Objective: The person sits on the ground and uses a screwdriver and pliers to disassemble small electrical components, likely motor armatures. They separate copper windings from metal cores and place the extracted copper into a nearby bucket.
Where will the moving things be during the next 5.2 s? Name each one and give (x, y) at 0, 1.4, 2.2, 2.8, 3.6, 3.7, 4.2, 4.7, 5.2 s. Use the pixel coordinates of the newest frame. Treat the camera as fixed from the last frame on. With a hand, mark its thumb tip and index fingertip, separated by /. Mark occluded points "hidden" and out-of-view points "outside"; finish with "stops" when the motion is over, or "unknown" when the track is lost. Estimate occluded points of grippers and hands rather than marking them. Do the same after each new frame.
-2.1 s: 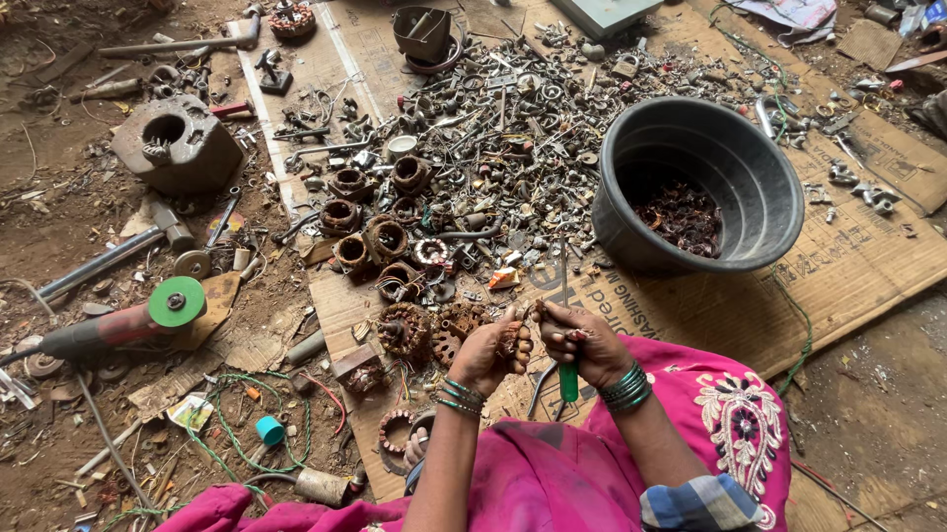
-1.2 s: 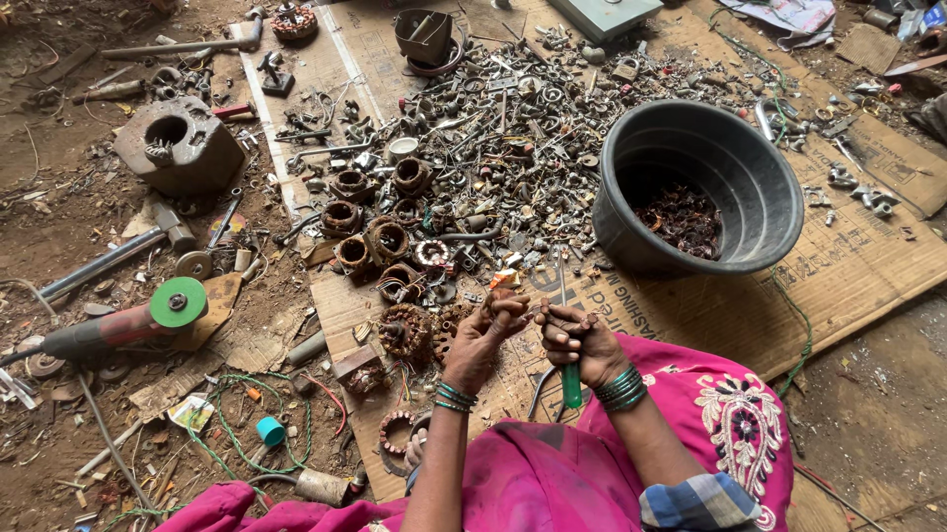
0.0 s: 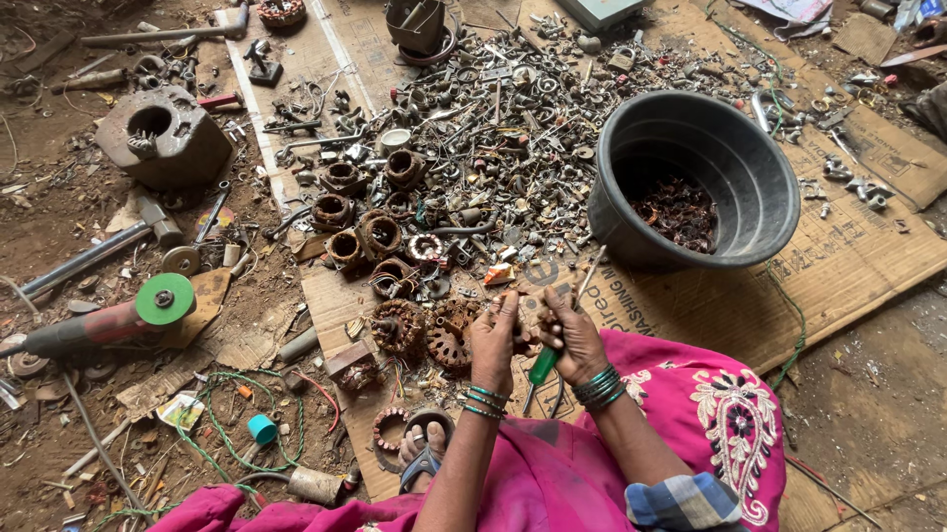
green-handled screwdriver: (564, 321) (590, 291) (579, 322) (584, 318) (591, 299) (593, 303) (593, 306) (592, 296) (587, 295)
curved copper winding bundle: (519, 327) (536, 322) (505, 325) (533, 318) (553, 322) (554, 324) (555, 331) stops
left hand: (512, 293)/(517, 316) (549, 333)/(557, 331) (500, 296)/(503, 316) (548, 325)/(535, 307) (551, 326)/(539, 329) (554, 335)/(539, 337) (563, 340)/(541, 340) (570, 339)/(552, 348) (568, 341)/(557, 348)
right hand: (545, 276)/(538, 288) (572, 260)/(575, 279) (560, 288)/(538, 312) (571, 272)/(558, 297) (570, 278)/(563, 295) (571, 281)/(565, 294) (562, 278)/(562, 289) (561, 269)/(572, 272) (555, 268)/(562, 277)

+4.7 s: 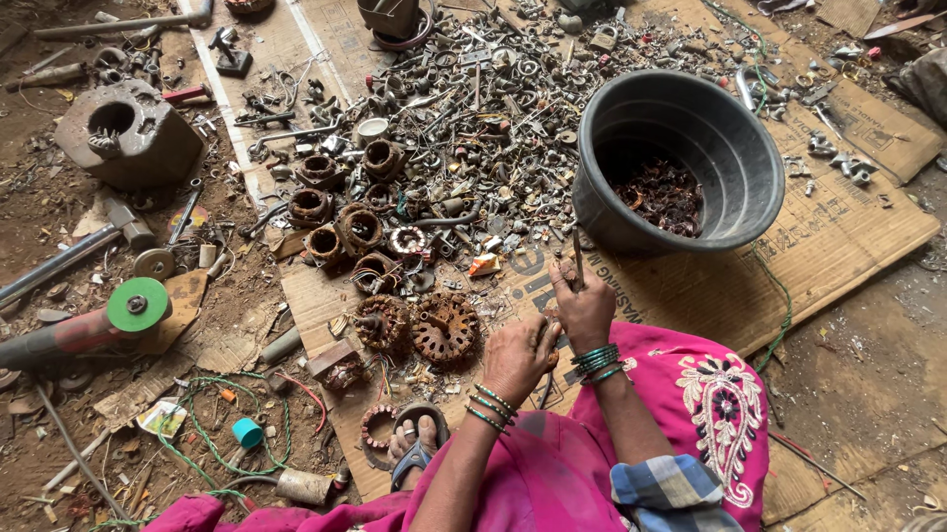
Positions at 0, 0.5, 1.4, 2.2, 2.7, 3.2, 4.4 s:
green-handled screwdriver: (579, 284) (574, 283) (577, 290) (574, 294) (578, 293) (564, 309) (535, 314)
curved copper winding bundle: (549, 327) (548, 323) (515, 310) (515, 332) (515, 331) (508, 317) (490, 316)
left hand: (558, 328)/(541, 337) (556, 330)/(545, 337) (501, 300)/(517, 317) (518, 312)/(545, 327) (517, 310)/(544, 326) (503, 294)/(524, 310) (473, 282)/(496, 295)
right hand: (547, 257)/(558, 260) (540, 257)/(548, 266) (560, 267)/(553, 276) (565, 259)/(554, 270) (567, 260)/(553, 267) (530, 279)/(522, 281) (499, 313)/(492, 315)

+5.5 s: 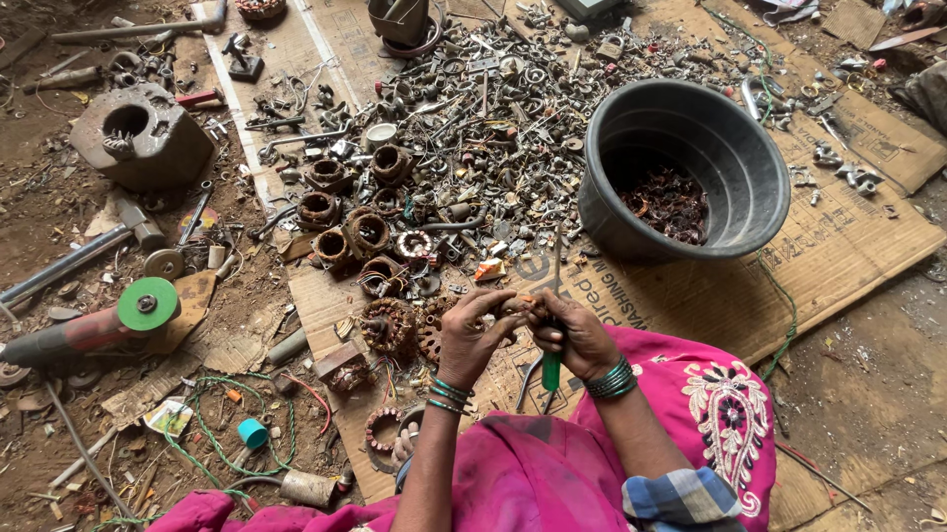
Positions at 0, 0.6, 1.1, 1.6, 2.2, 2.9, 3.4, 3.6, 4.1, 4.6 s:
green-handled screwdriver: (555, 318) (596, 294) (577, 300) (569, 305) (539, 323) (576, 314) (579, 304) (582, 305) (568, 313) (543, 312)
curved copper winding bundle: (518, 307) (518, 301) (517, 294) (516, 303) (514, 304) (514, 296) (531, 307) (541, 308) (513, 297) (470, 292)
left hand: (521, 316)/(514, 291) (512, 311)/(505, 297) (509, 311)/(503, 298) (510, 305)/(503, 290) (508, 304)/(507, 302) (502, 297)/(512, 289) (511, 304)/(530, 312) (501, 294)/(531, 311) (513, 312)/(511, 304) (482, 304)/(476, 297)
right hand: (550, 286)/(533, 302) (557, 287)/(557, 283) (535, 300)/(535, 294) (534, 295)/(538, 290) (534, 312)/(525, 291) (546, 281)/(545, 279) (541, 291)/(539, 277) (543, 291)/(546, 278) (544, 303)/(539, 286) (546, 333)/(537, 305)

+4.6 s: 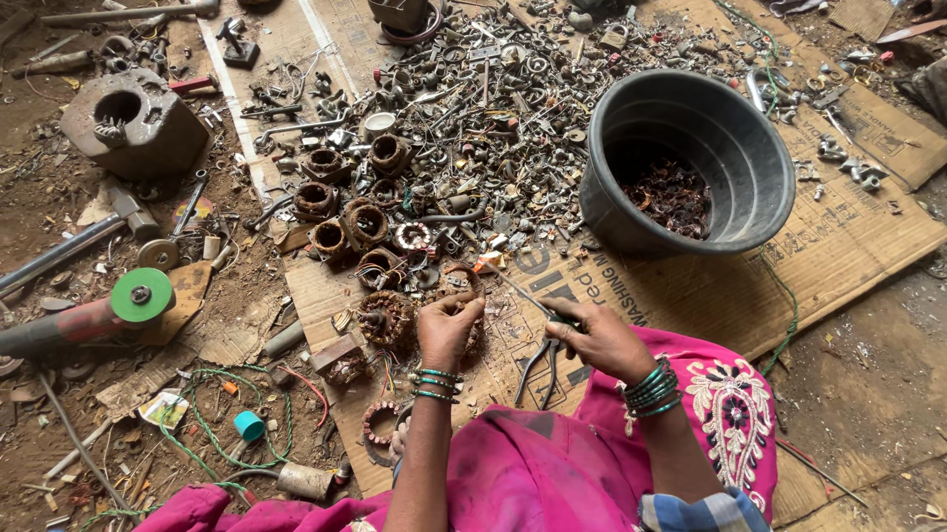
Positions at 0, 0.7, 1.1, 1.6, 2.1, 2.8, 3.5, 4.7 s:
green-handled screwdriver: (543, 306) (539, 318) (562, 294) (555, 305) (563, 301) (550, 308) (556, 307) (563, 308)
curved copper winding bundle: (469, 285) (463, 281) (518, 292) (522, 295) (528, 297) (514, 298) stops
left hand: (481, 297)/(475, 290) (462, 292)/(464, 285) (499, 307)/(508, 301) (500, 312)/(511, 306) (519, 312)/(524, 271) (515, 301)/(495, 290) (514, 297)/(501, 299) (515, 292)/(508, 313)
right hand: (546, 327)/(537, 299) (550, 337)/(539, 315) (551, 302)/(555, 277) (533, 308)/(528, 296) (543, 310)/(533, 303) (530, 319)/(519, 321) (543, 310)/(525, 305) (551, 314)/(529, 298)

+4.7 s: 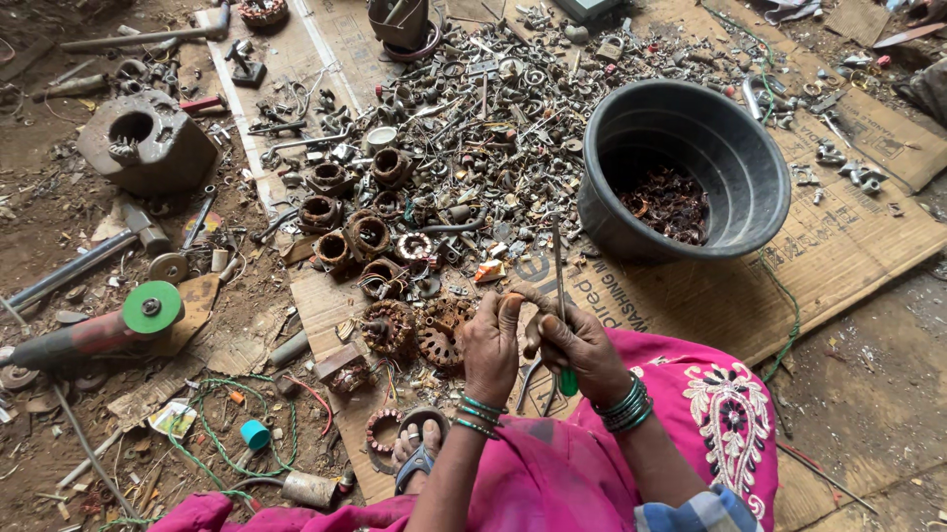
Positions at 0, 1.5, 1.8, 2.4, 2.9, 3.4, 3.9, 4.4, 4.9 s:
green-handled screwdriver: (562, 315) (527, 317) (545, 305) (556, 321) (547, 328) (541, 342) (549, 335) (535, 350) (563, 341)
curved copper winding bundle: (516, 299) (501, 306) (508, 299) (523, 318) (518, 314) (513, 322) (533, 306) (510, 346) (506, 343)
left hand: (515, 300)/(509, 321) (491, 297)/(486, 332) (479, 282)/(501, 325) (522, 329)/(524, 295) (516, 313)/(512, 297) (508, 302)/(507, 300) (513, 314)/(520, 292) (487, 293)/(485, 298) (489, 306)/(480, 309)
right hand: (551, 321)/(529, 305) (516, 329)/(526, 325) (531, 312)/(529, 320) (547, 301)/(543, 324) (540, 318)/(536, 340) (532, 325)/(525, 343) (545, 311)/(538, 332) (513, 318)/(499, 330) (550, 302)/(535, 312)

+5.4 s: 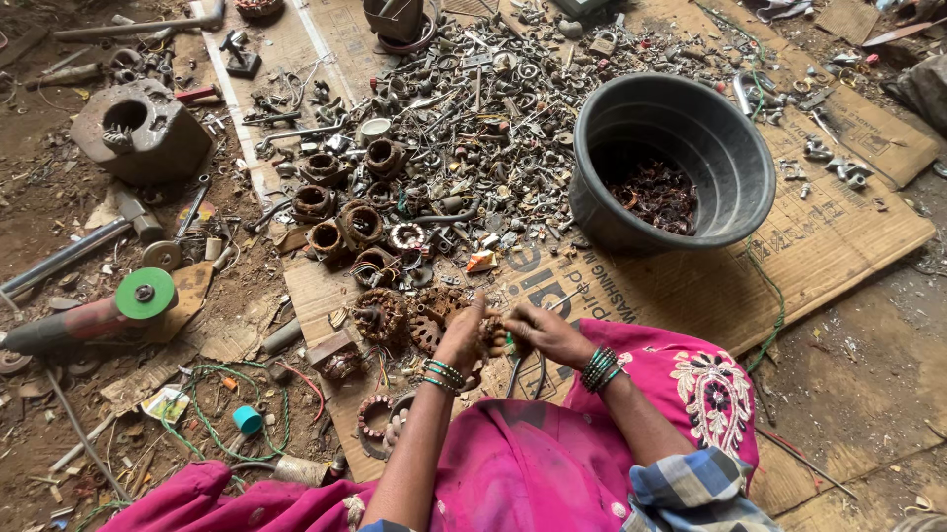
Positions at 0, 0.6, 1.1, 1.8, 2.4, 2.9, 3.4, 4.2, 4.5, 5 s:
green-handled screwdriver: (539, 318) (531, 296) stops
curved copper winding bundle: (493, 330) (511, 330) (515, 331) (519, 323) (517, 304) (525, 326) (522, 319) (558, 322) (550, 324) (518, 331)
left hand: (480, 285)/(502, 310) (512, 308)/(524, 319) (508, 309)/(519, 333) (502, 299)/(520, 316) (505, 280)/(512, 314) (515, 296)/(525, 323) (506, 293)/(526, 314) (545, 301)/(550, 325) (539, 298)/(550, 321) (497, 302)/(507, 325)
right hand: (494, 316)/(496, 327) (519, 326)/(514, 356) (527, 331)/(529, 354) (513, 324)/(502, 314) (536, 305)/(541, 335) (528, 352)/(539, 341) (526, 342)/(539, 329) (565, 352)/(577, 341) (556, 350)/(571, 338) (525, 330)/(527, 341)

